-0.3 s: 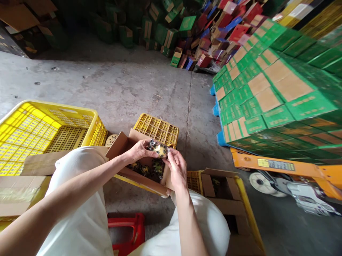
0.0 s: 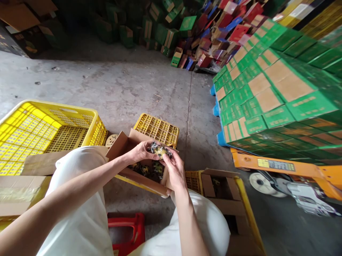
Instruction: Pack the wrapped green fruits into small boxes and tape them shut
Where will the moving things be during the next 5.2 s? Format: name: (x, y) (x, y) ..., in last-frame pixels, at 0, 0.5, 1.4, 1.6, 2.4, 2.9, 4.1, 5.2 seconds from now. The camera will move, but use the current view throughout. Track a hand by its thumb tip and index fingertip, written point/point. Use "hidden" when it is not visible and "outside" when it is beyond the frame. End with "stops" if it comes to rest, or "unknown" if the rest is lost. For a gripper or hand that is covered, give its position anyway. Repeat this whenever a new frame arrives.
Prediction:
yellow fruit in dotted plastic wrap: (161, 150) (163, 153) (163, 155) (162, 155) (161, 154) (161, 151) (159, 158) (153, 163)
left hand: (161, 159)/(161, 146) (162, 162)/(166, 154) (161, 158)/(161, 149) (161, 158)/(162, 148) (160, 162)/(161, 150) (161, 159)/(161, 148) (161, 149)/(162, 151) (161, 149)/(155, 150)
right hand: (164, 153)/(165, 147) (171, 150)/(166, 151) (175, 150)/(163, 147) (166, 152)/(163, 148) (170, 151)/(165, 148) (171, 152)/(172, 148) (162, 156)/(161, 152) (162, 155)/(161, 157)

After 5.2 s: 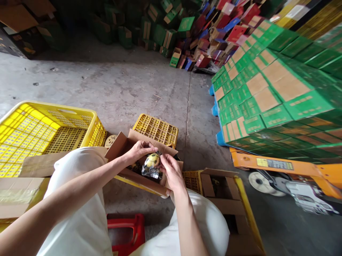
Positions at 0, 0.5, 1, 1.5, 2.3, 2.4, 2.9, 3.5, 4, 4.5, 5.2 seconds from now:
yellow fruit in dotted plastic wrap: (152, 163) (154, 162) (156, 161) (156, 155) hidden hidden hidden hidden hidden hidden hidden
left hand: (159, 149)/(154, 151) (160, 149)/(156, 150) (161, 151)/(162, 155) (159, 158)/(160, 154) (136, 158)/(139, 150) (136, 158)/(140, 151) (153, 158)/(155, 153) (157, 146)/(155, 149) (151, 140)/(145, 148) (157, 149)/(154, 147) (156, 147)/(157, 146)
right hand: (161, 155)/(160, 158) (162, 155)/(161, 158) (164, 154)/(164, 156) (165, 154)/(163, 154) (158, 170)/(152, 171) (159, 168)/(153, 170) (168, 149)/(163, 150) (170, 151)/(170, 151) (163, 149)/(162, 148) (165, 147)/(165, 147) (166, 148)/(166, 147)

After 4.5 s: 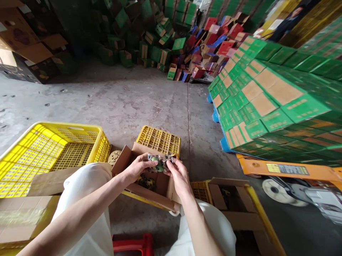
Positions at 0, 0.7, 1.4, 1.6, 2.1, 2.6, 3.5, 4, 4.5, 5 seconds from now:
green fruit in dotted plastic wrap: (159, 164) (162, 163) (164, 166) (165, 167) (166, 168) (164, 165) stops
left hand: (160, 161)/(157, 159) (160, 160)/(160, 158) (159, 159)/(158, 164) (160, 159)/(157, 162) (160, 161)/(155, 162) (160, 168)/(162, 160) (158, 156)/(155, 158) (161, 163)/(163, 161) (158, 153)/(163, 159) (161, 168)/(163, 153)
right hand: (168, 159)/(168, 159) (169, 160)/(169, 159) (175, 161)/(173, 162) (177, 161)/(174, 162) (175, 162)/(173, 160) (175, 165)/(169, 163) (171, 163)/(169, 160) (172, 162)/(170, 160) (172, 164)/(171, 161) (174, 162)/(176, 153)

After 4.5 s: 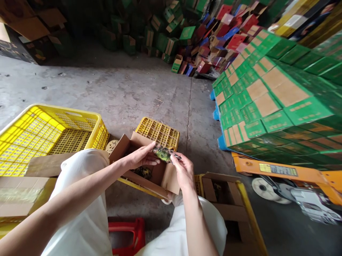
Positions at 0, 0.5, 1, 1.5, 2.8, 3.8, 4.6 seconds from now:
left hand: (157, 143)/(162, 150) (159, 158)/(162, 144) (161, 158)/(162, 150) (160, 150)/(163, 145) (159, 148)/(160, 149) (160, 154)/(160, 147) (161, 153)/(160, 148)
right hand: (171, 154)/(170, 152) (173, 153)/(175, 145) (172, 153)/(173, 153) (174, 151)/(174, 153) (175, 151)/(175, 151) (181, 151)/(176, 145) (170, 153)/(174, 146)

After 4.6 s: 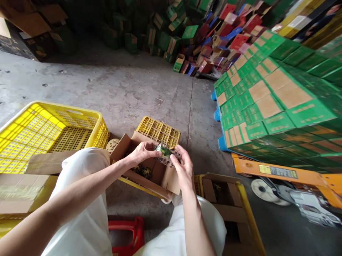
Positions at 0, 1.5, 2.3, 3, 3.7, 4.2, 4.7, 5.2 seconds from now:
left hand: (164, 153)/(162, 149) (166, 161)/(169, 154) (165, 155)/(166, 150) (164, 149)/(166, 152) (162, 146)/(162, 154) (162, 146)/(159, 156) (162, 149)/(162, 150) (160, 143)/(164, 148)
right hand: (172, 154)/(176, 146) (178, 152)/(177, 154) (177, 151)/(177, 156) (174, 153)/(172, 153) (171, 153)/(169, 152) (175, 153)/(171, 155) (176, 152)/(175, 152) (173, 157)/(171, 157)

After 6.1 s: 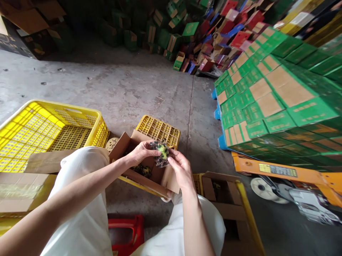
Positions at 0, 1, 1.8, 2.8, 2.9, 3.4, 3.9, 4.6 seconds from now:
left hand: (162, 153)/(162, 147) (161, 146)/(162, 145) (165, 158)/(166, 151) (163, 158)/(165, 147) (163, 156)/(165, 146) (163, 155)/(165, 146) (161, 144)/(163, 142) (164, 152)/(162, 151)
right hand: (168, 155)/(168, 148) (167, 156)/(169, 146) (173, 151)/(171, 150) (177, 151)/(177, 150) (177, 150)/(177, 150) (175, 151)/(175, 150) (180, 151)/(178, 148) (175, 151)/(174, 150)

